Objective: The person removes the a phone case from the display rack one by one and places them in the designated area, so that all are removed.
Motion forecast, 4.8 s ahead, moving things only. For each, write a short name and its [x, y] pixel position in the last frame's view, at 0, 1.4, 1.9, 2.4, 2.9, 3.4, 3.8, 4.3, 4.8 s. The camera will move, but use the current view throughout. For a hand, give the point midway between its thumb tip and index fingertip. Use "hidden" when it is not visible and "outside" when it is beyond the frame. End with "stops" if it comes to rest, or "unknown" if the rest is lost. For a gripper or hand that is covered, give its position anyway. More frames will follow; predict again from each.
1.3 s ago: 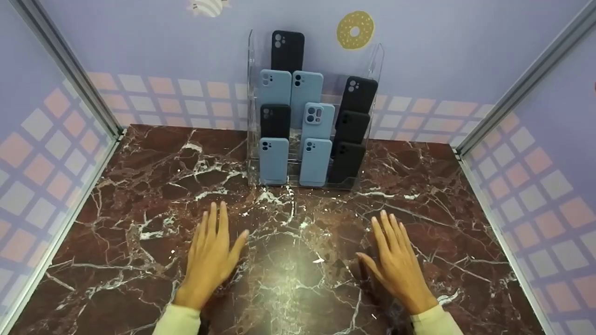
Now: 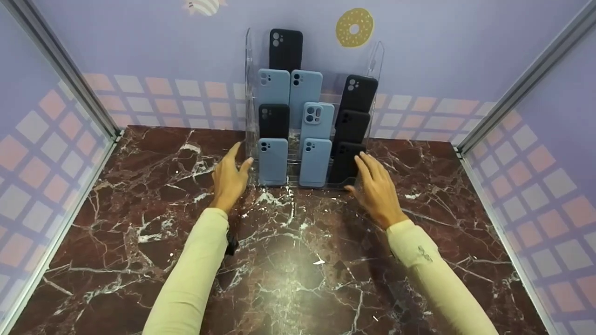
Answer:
black phone case: [346, 164] [343, 165] [347, 157] [349, 157] [323, 192] [294, 220] [283, 228] [277, 227] [277, 229]
right hand: [348, 168] [352, 144] [360, 136] [361, 135] [332, 166] [299, 189] [288, 195] [283, 196] [282, 198]

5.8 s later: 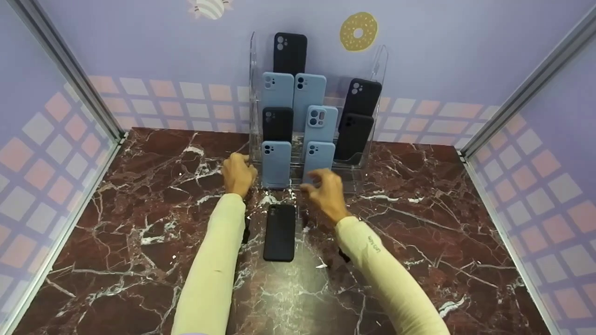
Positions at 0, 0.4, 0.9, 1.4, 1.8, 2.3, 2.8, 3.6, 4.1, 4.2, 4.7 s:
light blue phone case: [319, 164] [319, 164] [319, 164] [317, 166] [321, 161] [329, 153] [325, 173] [316, 217] [313, 229] stops
right hand: [302, 176] [325, 152] [327, 143] [327, 143] [332, 140] [341, 135] [335, 150] [324, 189] [321, 198] [321, 199] [318, 202]

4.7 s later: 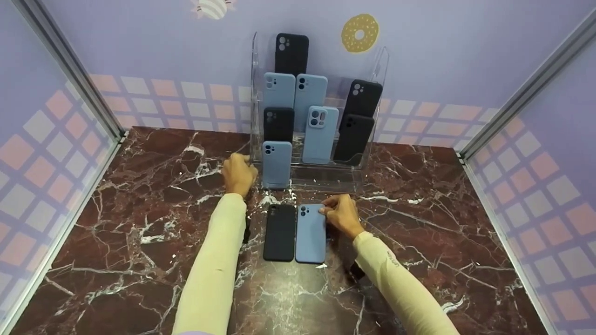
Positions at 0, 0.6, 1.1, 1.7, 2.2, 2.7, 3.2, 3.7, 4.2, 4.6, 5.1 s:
light blue phone case: [277, 165] [277, 165] [277, 165] [277, 165] [277, 165] [277, 165] [277, 167] [277, 168] [278, 159] [287, 157] [325, 176]
right hand: [318, 203] [316, 203] [318, 204] [306, 176] [296, 153] [284, 144] [285, 146] [286, 149] [291, 140] [303, 137] [343, 154]

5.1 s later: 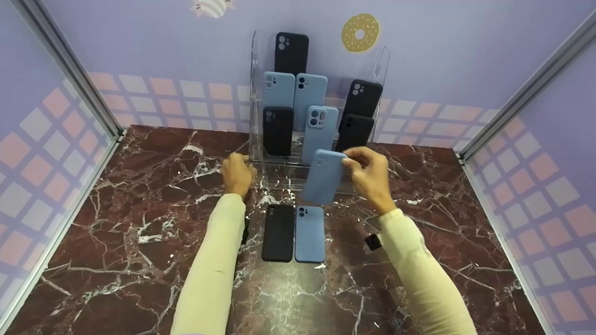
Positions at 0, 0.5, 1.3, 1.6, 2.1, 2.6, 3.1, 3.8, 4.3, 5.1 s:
light blue phone case: [324, 177] [346, 206] [345, 231] [342, 233] stops
right hand: [342, 154] [359, 179] [352, 200] [348, 203] [345, 205] [344, 205] [352, 190] [369, 134] [361, 123] [366, 119]

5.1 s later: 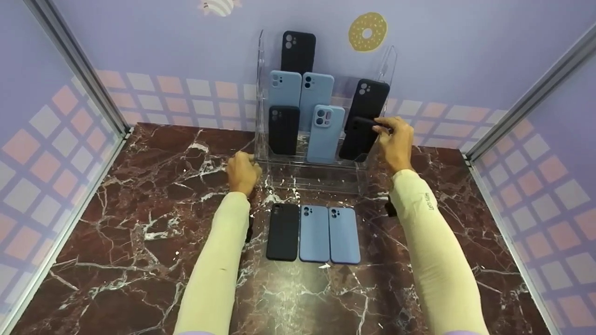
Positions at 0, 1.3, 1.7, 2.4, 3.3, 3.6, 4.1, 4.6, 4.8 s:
black phone case: [359, 139] [380, 161] [390, 188] [382, 220] [374, 235] stops
right hand: [372, 118] [399, 140] [403, 162] [391, 189] [376, 202] [375, 204] [374, 197] [358, 166] [349, 153]

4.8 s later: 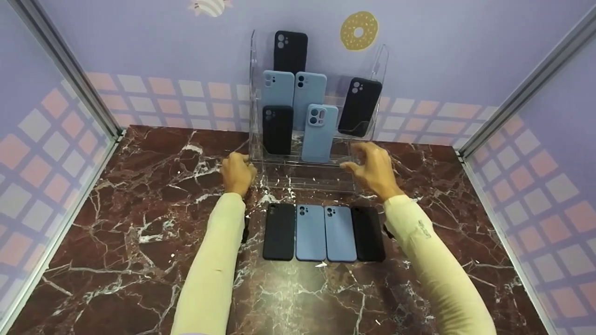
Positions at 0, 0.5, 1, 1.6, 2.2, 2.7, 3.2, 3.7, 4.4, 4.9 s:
light blue phone case with large camera cutout: [319, 133] [319, 133] [317, 135] [319, 138] [327, 132] [362, 149] [398, 182] [404, 211] [398, 233] [398, 235]
right hand: [343, 151] [329, 120] [330, 111] [331, 118] [345, 112] [384, 124] [413, 154] [413, 182] [404, 202] [400, 205]

